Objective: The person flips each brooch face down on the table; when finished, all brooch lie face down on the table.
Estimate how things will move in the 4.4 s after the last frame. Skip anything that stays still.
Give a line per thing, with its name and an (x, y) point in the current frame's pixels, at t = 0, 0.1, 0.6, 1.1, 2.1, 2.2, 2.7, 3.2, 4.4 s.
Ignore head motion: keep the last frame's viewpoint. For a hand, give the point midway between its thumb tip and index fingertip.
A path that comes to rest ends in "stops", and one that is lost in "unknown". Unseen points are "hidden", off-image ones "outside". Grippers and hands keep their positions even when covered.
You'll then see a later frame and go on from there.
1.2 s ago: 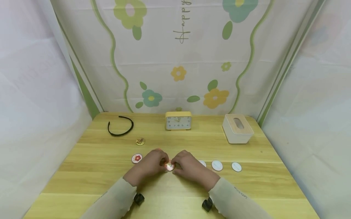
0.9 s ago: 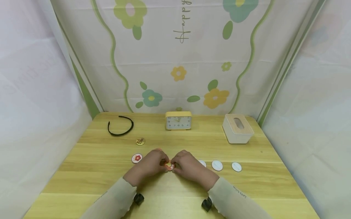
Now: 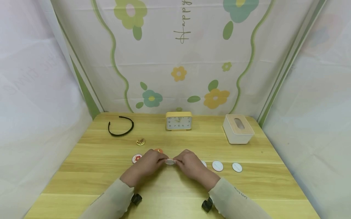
orange round brooch with white back: (159, 151) (159, 151) (159, 151) (159, 151) (159, 151) (159, 151) (158, 153) (156, 163) (155, 164)
left hand: (168, 162) (167, 162) (168, 164) (169, 169) (159, 156) (157, 154) (157, 154) (156, 164) (155, 166)
right hand: (173, 162) (172, 162) (172, 165) (173, 168) (173, 168) (173, 168) (173, 168) (173, 168) (157, 168)

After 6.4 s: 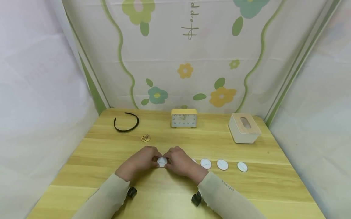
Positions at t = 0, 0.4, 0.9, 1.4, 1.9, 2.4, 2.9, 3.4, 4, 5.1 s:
white brooch with red flower: hidden hidden (143, 154) (146, 157) (148, 159) (147, 160) (147, 159) (147, 156) (149, 158) (148, 161)
left hand: (161, 165) (160, 164) (142, 156) (144, 159) (145, 162) (146, 161) (145, 161) (145, 155) (145, 160) (142, 138)
right hand: (163, 163) (163, 164) (163, 163) (164, 163) (153, 162) (148, 163) (147, 163) (149, 157) (150, 160) (149, 164)

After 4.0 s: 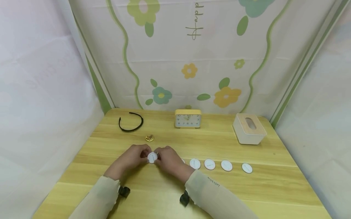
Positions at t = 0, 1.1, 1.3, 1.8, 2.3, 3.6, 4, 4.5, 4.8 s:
yellow patterned brooch with white back: (150, 138) (150, 138) (149, 138) (147, 141) (139, 154) (140, 158) (140, 159) (140, 155) (139, 156)
left hand: (149, 159) (146, 138) (148, 137) (147, 141) (140, 154) (137, 159) (138, 161) (137, 156) (137, 154)
right hand: (154, 160) (153, 163) (153, 164) (153, 163) (152, 163) (140, 162) (140, 161) (142, 156) (141, 155)

